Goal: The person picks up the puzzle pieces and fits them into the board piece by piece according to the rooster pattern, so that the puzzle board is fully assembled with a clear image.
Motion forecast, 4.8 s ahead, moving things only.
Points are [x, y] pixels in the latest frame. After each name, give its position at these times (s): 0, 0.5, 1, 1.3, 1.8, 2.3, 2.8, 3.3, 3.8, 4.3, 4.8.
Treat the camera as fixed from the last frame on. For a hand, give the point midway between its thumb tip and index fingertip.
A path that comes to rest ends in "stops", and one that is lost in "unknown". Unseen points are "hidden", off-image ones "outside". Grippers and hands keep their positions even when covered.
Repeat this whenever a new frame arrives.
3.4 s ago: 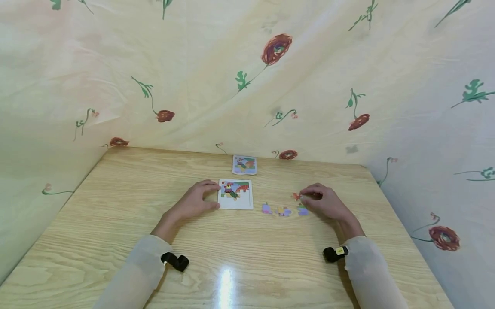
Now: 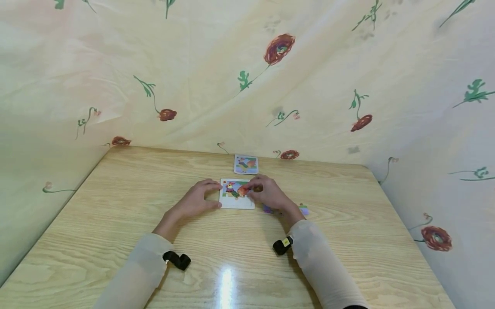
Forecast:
purple corner puzzle piece: [268, 209] [268, 209] [268, 209] [268, 209] [268, 208] [268, 209] [268, 208] [265, 206] [243, 202] [229, 201] [227, 201]
right hand: [253, 191] [253, 192] [264, 193] [276, 199] [281, 207] [280, 211] [280, 211] [276, 208] [255, 204] [240, 202] [238, 202]

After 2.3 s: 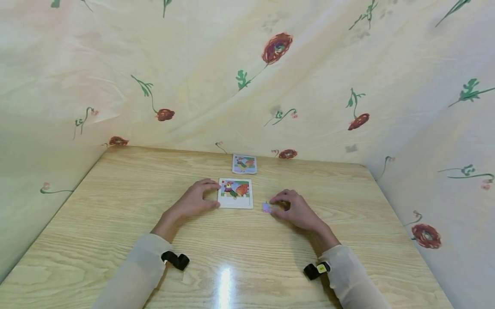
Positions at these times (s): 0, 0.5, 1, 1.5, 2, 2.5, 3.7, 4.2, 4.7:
purple corner puzzle piece: [266, 208] [266, 207] [264, 206] [242, 202] [227, 200] stops
right hand: [278, 210] [278, 210] [275, 207] [254, 203] [239, 201] [237, 201] [234, 199] [232, 200] [245, 194]

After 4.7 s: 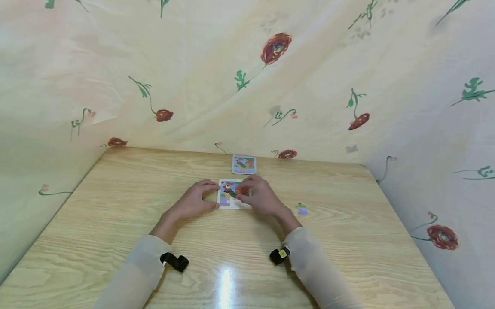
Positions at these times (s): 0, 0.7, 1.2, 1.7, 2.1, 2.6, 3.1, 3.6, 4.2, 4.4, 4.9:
yellow and purple puzzle piece: [283, 212] [283, 212] [283, 211] [284, 211] [284, 211] [265, 207] [241, 202] [235, 202] stops
right hand: [244, 195] [284, 206] [294, 211] [293, 212] [293, 212] [276, 208] [250, 205] [243, 203] stops

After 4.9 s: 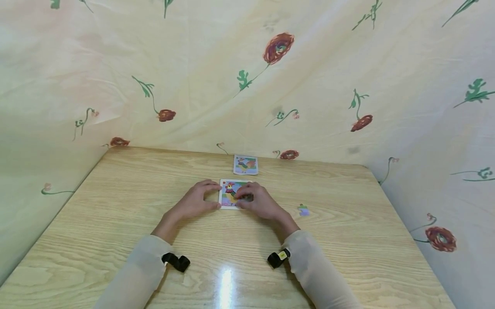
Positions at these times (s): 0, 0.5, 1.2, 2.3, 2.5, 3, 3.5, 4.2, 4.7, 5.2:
green and lavender puzzle piece: [304, 210] [304, 210] [304, 210] [305, 210] [305, 210] [305, 209] [293, 207] [257, 201] [247, 202] [245, 201]
right hand: [243, 202] [242, 203] [266, 199] [316, 210] [315, 210] [315, 210] [303, 208] [268, 203] [259, 203] [258, 203]

